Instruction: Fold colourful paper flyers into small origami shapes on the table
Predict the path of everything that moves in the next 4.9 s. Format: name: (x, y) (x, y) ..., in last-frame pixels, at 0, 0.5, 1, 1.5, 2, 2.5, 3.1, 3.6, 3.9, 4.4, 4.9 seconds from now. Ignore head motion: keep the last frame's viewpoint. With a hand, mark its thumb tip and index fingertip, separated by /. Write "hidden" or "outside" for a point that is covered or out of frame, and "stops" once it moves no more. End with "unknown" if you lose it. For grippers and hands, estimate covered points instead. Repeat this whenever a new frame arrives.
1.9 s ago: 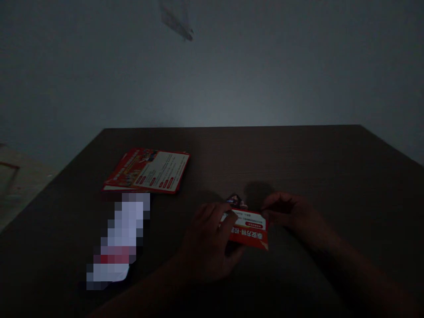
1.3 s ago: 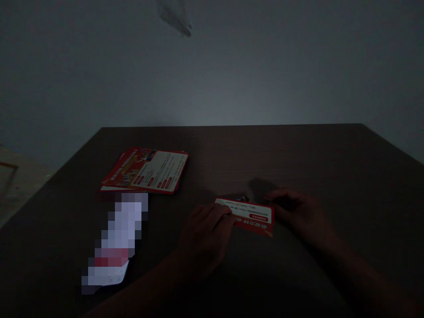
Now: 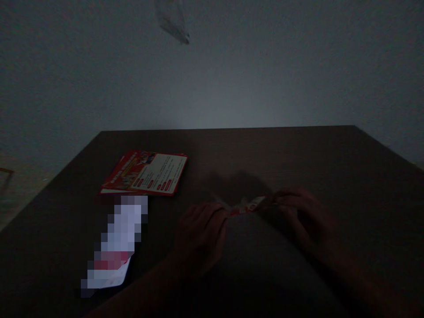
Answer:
folded red and blue paper flyer: (246, 208) (256, 210) (258, 226) (249, 224) (244, 219) stops
left hand: (223, 222)/(230, 216) (217, 224)/(230, 214) (239, 237)/(247, 233) (233, 233)/(239, 229) (233, 231)/(237, 228) (235, 229)/(233, 231) (238, 227)/(231, 229) (239, 225)/(231, 228) (238, 225)/(230, 226) (240, 225)/(226, 226) (240, 225)/(224, 225)
right hand: (281, 208)/(273, 204) (280, 197)/(270, 190) (258, 210)/(247, 196) (258, 259)/(248, 222) (261, 234)/(247, 230) (256, 229)/(249, 231) (256, 228)/(247, 224) (252, 223)/(257, 227) (249, 222)/(255, 225) stops

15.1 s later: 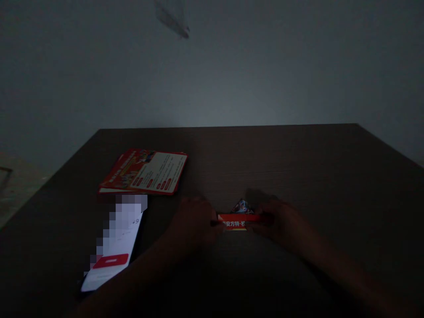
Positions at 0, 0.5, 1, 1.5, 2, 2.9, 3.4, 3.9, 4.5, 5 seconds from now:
left hand: (224, 226)/(216, 226) (220, 229)/(225, 226) (247, 253)/(250, 240) (248, 252)/(248, 247) stops
right hand: (253, 224)/(254, 222) (253, 224)/(254, 221) (253, 225)/(254, 221) (253, 224)/(254, 220) (252, 224)/(254, 220) (252, 224)/(255, 221) (253, 225)/(254, 221) (258, 224)/(256, 220) (271, 224)/(268, 219) (282, 226)/(276, 216)

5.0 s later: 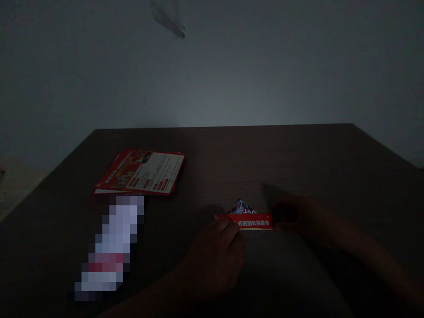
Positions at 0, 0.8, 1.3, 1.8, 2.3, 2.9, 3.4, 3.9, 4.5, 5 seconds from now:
left hand: (244, 249)/(244, 245) (242, 249)/(244, 245) (234, 233)/(240, 215) (232, 229)/(239, 215) (229, 224)/(234, 222) (230, 227)/(235, 228) (224, 220)/(233, 207) (225, 225)/(234, 222) (229, 227)/(238, 226) (228, 223)/(237, 217)
right hand: (279, 225)/(273, 215) (272, 219)/(272, 222) (268, 215)/(269, 215) (270, 212)/(272, 208) (267, 208)/(266, 208) (263, 225)/(261, 212) (267, 214)/(261, 214) (270, 216)/(263, 217) (252, 232)/(243, 228) (247, 233)/(232, 228)

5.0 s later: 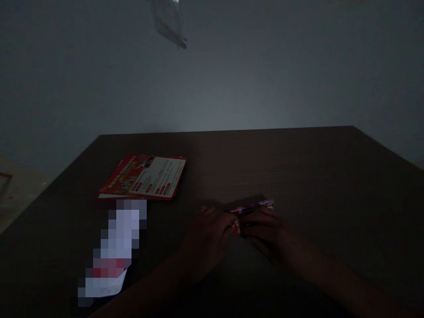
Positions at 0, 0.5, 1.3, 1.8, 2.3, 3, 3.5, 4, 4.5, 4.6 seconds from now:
folded red and blue paper flyer: (241, 220) (243, 218) (254, 217) (255, 219) (254, 220) (254, 219) (249, 222) (243, 224) stops
left hand: (230, 229)/(239, 222) (228, 227)/(235, 218) (233, 238)/(239, 225) (239, 247)/(243, 227) (240, 250)/(241, 225) (238, 251)/(246, 230) (241, 253)/(244, 230) (239, 248)/(241, 231) (239, 249)/(246, 244) (239, 250)/(247, 243)
right hand: (249, 239)/(233, 234) (248, 239)/(236, 238) (250, 234)/(234, 219) (250, 233)/(233, 219) (250, 234)/(233, 218) (249, 234)/(234, 219) (256, 234)/(241, 220) (267, 220)/(262, 222) (260, 222)/(257, 224) (260, 223)/(257, 225)

